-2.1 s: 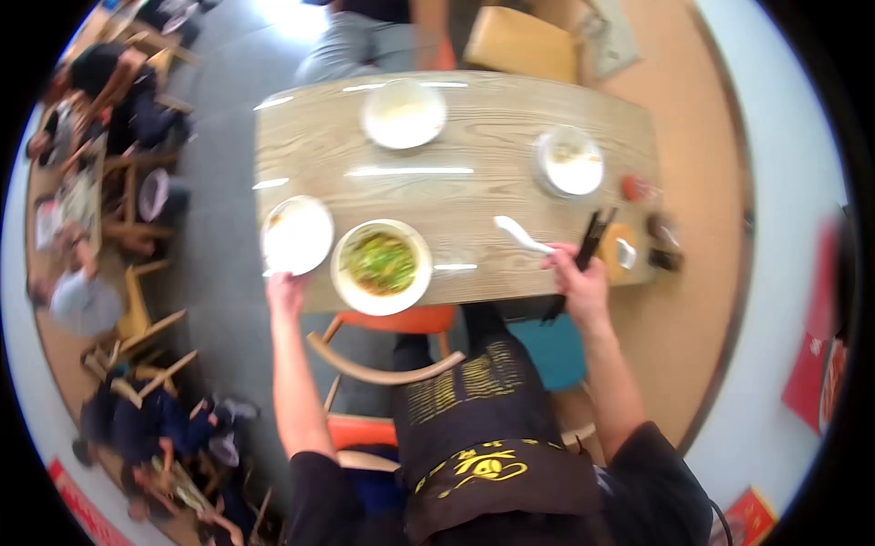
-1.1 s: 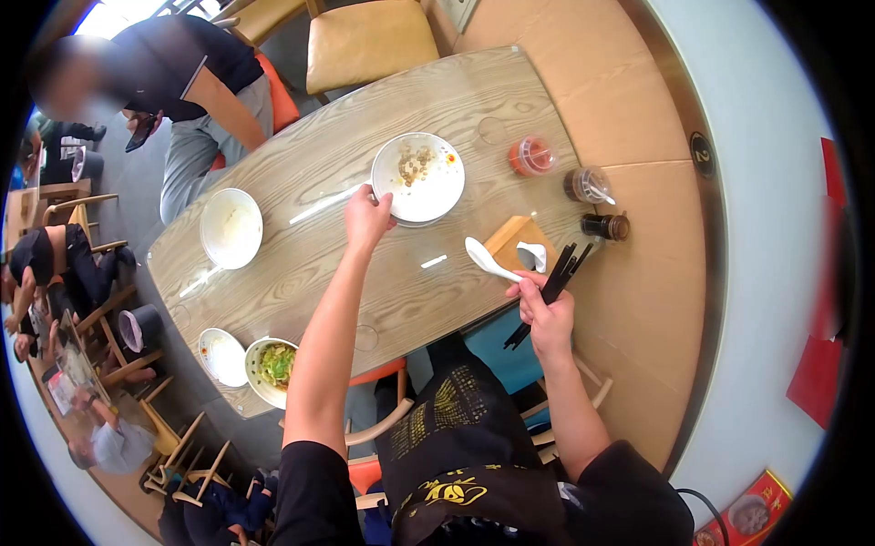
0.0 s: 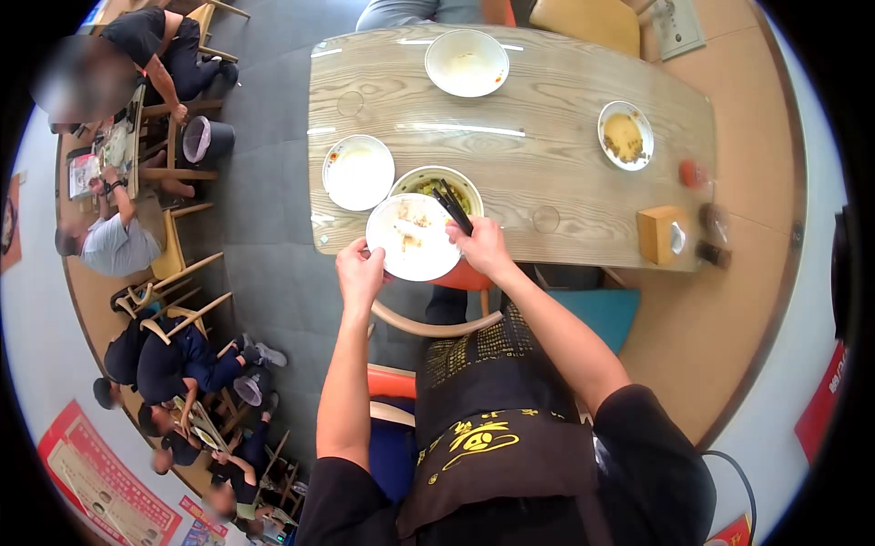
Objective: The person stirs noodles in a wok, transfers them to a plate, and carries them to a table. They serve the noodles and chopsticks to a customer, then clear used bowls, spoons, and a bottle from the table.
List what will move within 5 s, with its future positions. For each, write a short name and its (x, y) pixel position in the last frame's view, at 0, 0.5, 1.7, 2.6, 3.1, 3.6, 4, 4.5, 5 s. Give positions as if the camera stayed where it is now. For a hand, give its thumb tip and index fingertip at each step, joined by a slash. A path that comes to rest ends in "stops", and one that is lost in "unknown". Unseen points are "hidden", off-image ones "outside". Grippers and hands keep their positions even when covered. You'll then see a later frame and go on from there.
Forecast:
white soup spoon: (418, 232) (446, 231) (524, 196) (667, 201) (676, 219) (631, 197) (463, 243) (459, 228) hidden
bunch of black chopsticks: (457, 212) (489, 217) (591, 218) (702, 244) (708, 260) (686, 233) (527, 238) (500, 212) (477, 233)
white bowl with food scraps: (414, 238) (428, 244) (420, 177) (480, 61) stops
shallow white dish with yellow sauce: (625, 135) (625, 135) (625, 135) (625, 135) (624, 139) (563, 140) (430, 217) (419, 251) (428, 263)
left hand: (379, 249)/(383, 241) (390, 249)/(394, 249) (377, 198)/(380, 181) (576, 103)/(568, 98) (613, 103)/(617, 107) (517, 130)/(521, 120) (392, 247)/(387, 234) (385, 272)/(383, 252) (391, 275)/(391, 256)
right hand: (449, 230)/(451, 230) (480, 231)/(479, 231) (563, 217)/(558, 213) (688, 229)/(683, 225) (694, 245)/(690, 242) (659, 224)/(653, 220) (503, 251)/(497, 249) (489, 230)/(486, 228) (475, 237)/(476, 239)

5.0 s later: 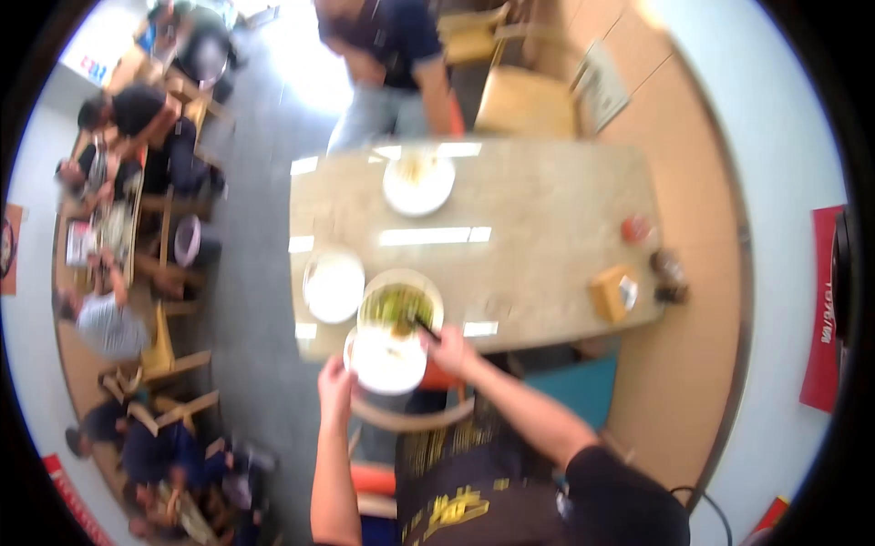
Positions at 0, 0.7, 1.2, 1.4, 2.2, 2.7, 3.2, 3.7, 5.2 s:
white soup spoon: hidden hidden (420, 343) (415, 334) (424, 309) (485, 277) (520, 287) (416, 273) hidden
bunch of black chopsticks: (427, 329) (422, 326) (445, 322) (427, 316) (465, 304) (532, 285) (572, 293) (467, 269) hidden
white bowl with food scraps: (418, 182) (418, 182) (418, 182) (418, 182) (418, 182) (418, 182) (417, 175) (322, 273) (328, 275)
shallow white dish with yellow sauce: (386, 358) (385, 356) (372, 349) (370, 343) (337, 280) (329, 279) stops
empty white bowl: (418, 187) (418, 187) (418, 187) (418, 187) (418, 187) (418, 187) (417, 179) (323, 277) hidden
left hand: (354, 369)/(353, 354) (349, 365)/(350, 357) (341, 363)/(338, 350) (339, 357)/(336, 344) (322, 315)/(317, 307) (366, 252)/(360, 246) (403, 204)/(398, 198) (314, 305)/(313, 295) (350, 409)/(354, 409)
right hand: (425, 332)/(427, 334) (418, 327)/(420, 331) (435, 339)/(434, 340) (427, 329)/(432, 330) (446, 315)/(445, 311) (507, 287)/(508, 280) (552, 293)/(552, 288) (443, 279)/(442, 273) (497, 321)/(484, 295)

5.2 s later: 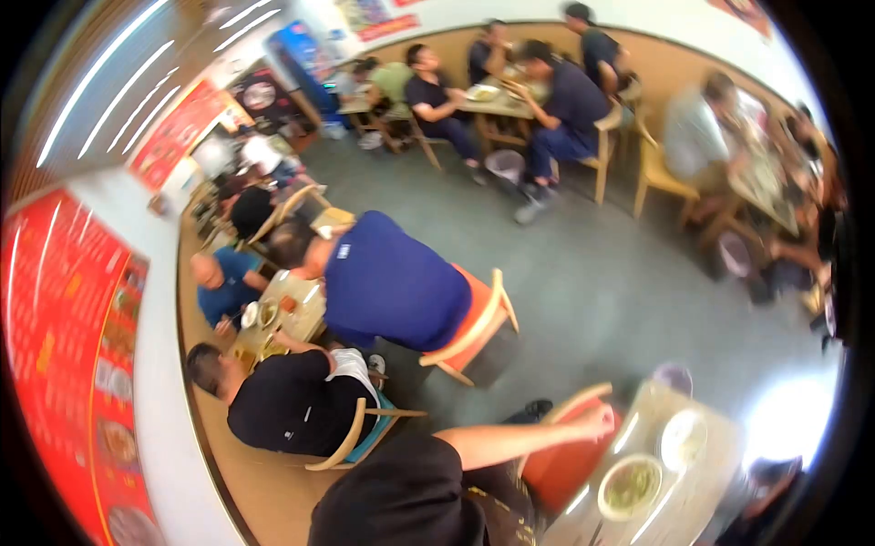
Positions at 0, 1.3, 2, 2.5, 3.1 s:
bunch of black chopsticks: hidden outside (690, 497) (700, 443) (660, 524)
small clear glass: outside outside (663, 427) (678, 421) (678, 411)
small clear glass: hidden outside (689, 496) (699, 449) hidden
left hand: (611, 424)/(609, 426) outside (684, 472)/(701, 443) (693, 445)/(710, 423) (685, 447)/(703, 429)
right hand: (576, 545)/(598, 545) outside (680, 492)/(703, 496) (684, 445)/(715, 451) (654, 520)/(659, 523)

